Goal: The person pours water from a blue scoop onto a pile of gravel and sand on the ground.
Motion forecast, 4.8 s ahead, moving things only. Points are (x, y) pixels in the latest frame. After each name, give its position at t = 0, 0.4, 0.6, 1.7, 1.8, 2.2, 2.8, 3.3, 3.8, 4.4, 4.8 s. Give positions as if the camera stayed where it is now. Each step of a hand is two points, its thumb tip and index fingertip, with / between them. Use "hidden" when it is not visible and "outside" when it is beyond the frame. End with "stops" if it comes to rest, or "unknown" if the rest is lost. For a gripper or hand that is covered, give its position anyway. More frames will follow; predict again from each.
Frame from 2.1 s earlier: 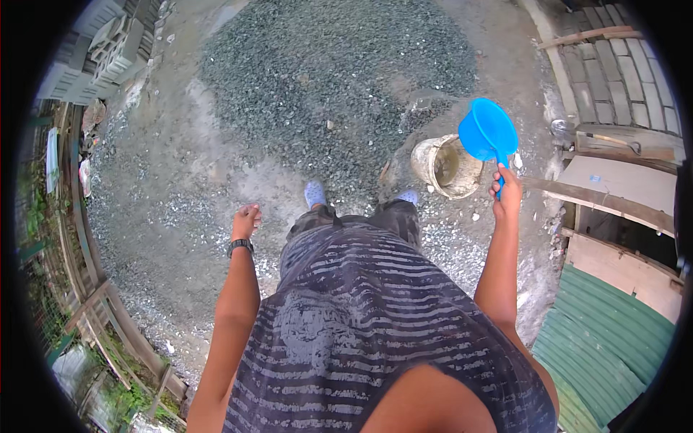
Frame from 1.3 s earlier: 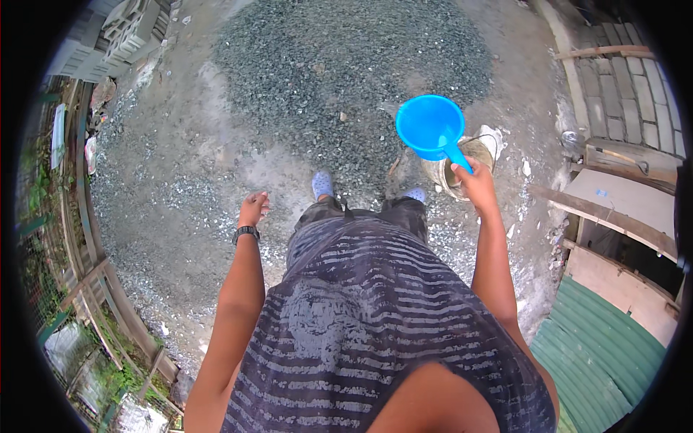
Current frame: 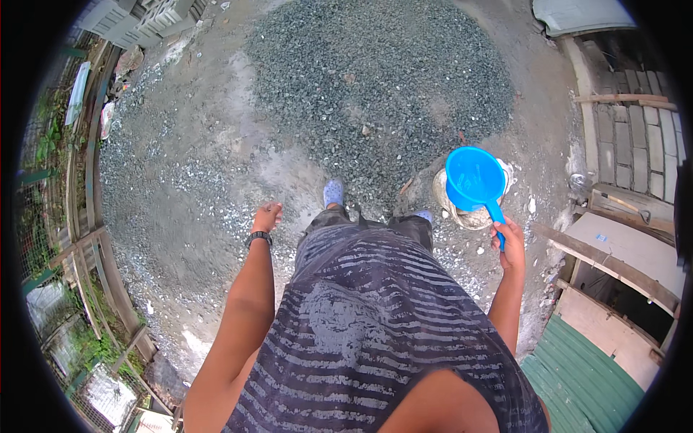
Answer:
blue plastic scoop: (476, 182) (443, 167) (461, 131) (474, 130) (473, 144) (451, 230) (458, 145) (423, 190) (507, 45) (492, 288) (481, 300)
left hand: (280, 205)/(280, 207) (285, 199)/(284, 201) (282, 208)/(282, 209) (286, 219)/(285, 220) (287, 222)/(285, 223) (285, 227)/(283, 229) (284, 234)/(283, 236) (286, 223)/(284, 225) (284, 263)/(282, 265) (339, 259)/(334, 273) (398, 228)/(393, 222)
right hand: (498, 221)/(496, 219) (462, 190)/(461, 193) (487, 173)/(482, 169) (499, 180)/(495, 178) (498, 193)/(492, 190) (453, 249)/(454, 246) (475, 198)/(472, 184) (423, 219)/(426, 214) (475, 91)/(488, 82) (475, 302)/(479, 297) (467, 316)/(470, 312)

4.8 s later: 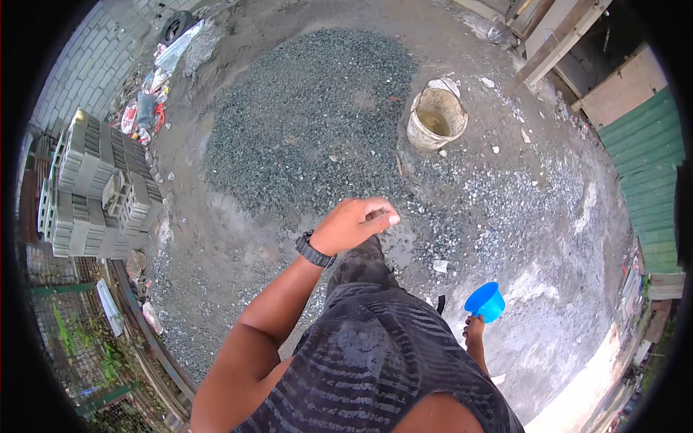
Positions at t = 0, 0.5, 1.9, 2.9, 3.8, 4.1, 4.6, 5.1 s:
blue plastic scoop: (485, 302) (467, 287) (483, 305) (515, 213) (526, 151) (514, 155) (527, 151) (539, 128)
left hand: (397, 226)/(394, 221) outside (416, 211)/(411, 204) (404, 154)/(395, 158) (442, 136)/(429, 137) (503, 118)/(494, 115) (495, 126)/(483, 123) (432, 190)/(423, 193)
right hand: (471, 318)/(474, 314) (460, 301)/(459, 303) (474, 313)/(472, 313) (520, 227)/(515, 231) (524, 155)/(522, 158) (510, 157)/(509, 160) (537, 165)/(533, 168) (549, 142)/(543, 149)

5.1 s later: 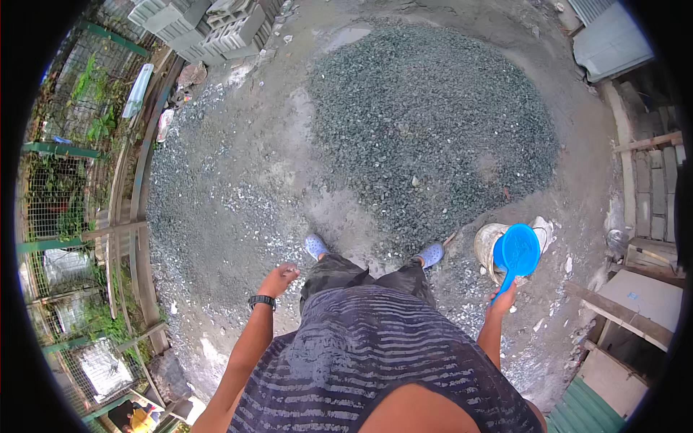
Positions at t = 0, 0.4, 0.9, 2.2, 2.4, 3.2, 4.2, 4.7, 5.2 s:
blue plastic scoop: (516, 253) (420, 191) (303, 103) (283, 7) (293, 0) outside outside outside outside
left hand: (295, 273)/(293, 269) (210, 282)/(215, 283) (198, 254)/(201, 258) (185, 45)/(186, 49) (198, 33)/(203, 35) outside outside outside outside
right hand: (517, 279)/(504, 283) (435, 218)/(424, 226) (310, 121)/(309, 135) (273, 17)/(268, 26) (281, 9)/(275, 17) outside/(274, 1) outside outside outside

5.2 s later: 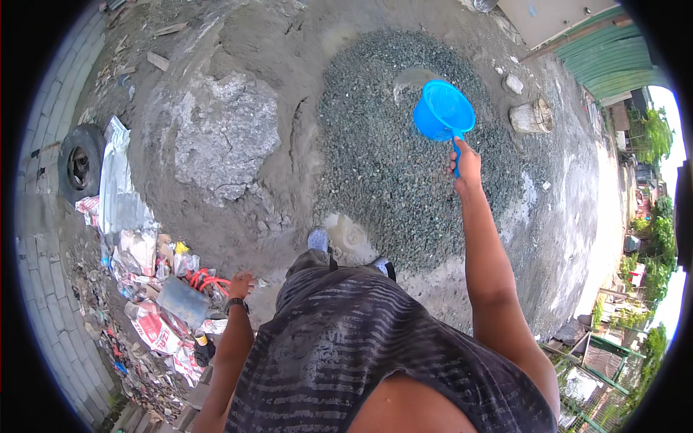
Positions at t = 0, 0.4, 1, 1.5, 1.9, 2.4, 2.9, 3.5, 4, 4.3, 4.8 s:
blue plastic scoop: (444, 114) (465, 132) (406, 162) (453, 108) (391, 233) (429, 146) (422, 195) (424, 175) (440, 203) (408, 250) (445, 185)
left hand: (250, 274)/(253, 274) (261, 253)/(263, 254) (260, 253)/(261, 253) (263, 258)/(264, 258) (260, 240)/(262, 239) (262, 250)/(264, 249) (262, 250)/(263, 250) (266, 247)/(267, 245) (265, 250)/(266, 250) (264, 241)/(266, 241) (264, 248)/(266, 248)
right hand: (455, 143)/(454, 151) (478, 178)/(476, 187) (421, 174)/(421, 183) (472, 153)/(470, 161) (407, 247)/(405, 252) (444, 177)/(441, 182) (438, 225)/(434, 228) (442, 194)/(440, 197) (456, 231)/(452, 233) (417, 251)/(415, 252) (464, 219)/(460, 221)

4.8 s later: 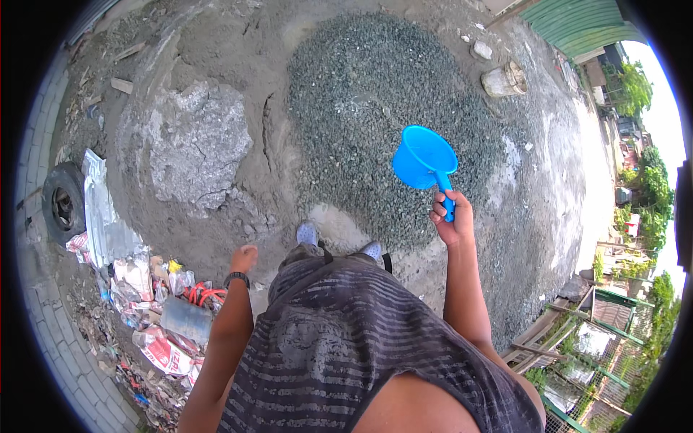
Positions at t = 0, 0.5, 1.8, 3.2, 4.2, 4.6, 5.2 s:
blue plastic scoop: (426, 160) (424, 246) (451, 288) (445, 315) (494, 327) (515, 323) (528, 309)
left hand: (255, 248)/(257, 248) (256, 239)/(257, 239) (256, 212)/(257, 211) (320, 190)/(314, 188) (481, 238)/(476, 234) (475, 240)/(469, 238) (547, 219)/(543, 216)
right hand: (450, 193)/(446, 195) (425, 246)/(424, 248) (440, 285)/(438, 286) (430, 317)/(428, 319) (490, 336)/(487, 336) (512, 335)/(509, 335) (527, 317)/(525, 317)

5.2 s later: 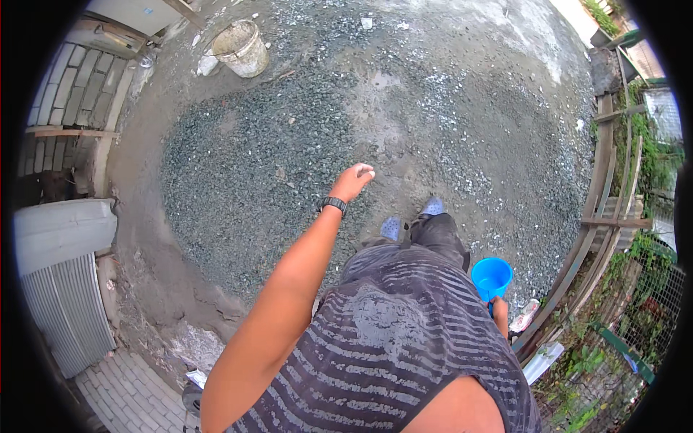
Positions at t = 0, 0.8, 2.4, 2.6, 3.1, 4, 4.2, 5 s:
blue plastic scoop: (492, 280) (469, 12) (228, 36) (232, 44) (243, 64) (233, 3) outside (100, 57)
left hand: (368, 178)/(366, 174) (351, 102)/(344, 108) (357, 82)/(363, 89) (275, 56)/(278, 68) (289, 35)/(290, 46) (299, 90)/(304, 98) (294, 106)/(299, 111) (359, 75)/(362, 78)
right hand: (493, 298)/(488, 300) (483, 26)/(482, 33) (237, 32)/(241, 32) (239, 41)/(242, 42) (248, 59)/(253, 58) outside outside (109, 38)/(113, 37)

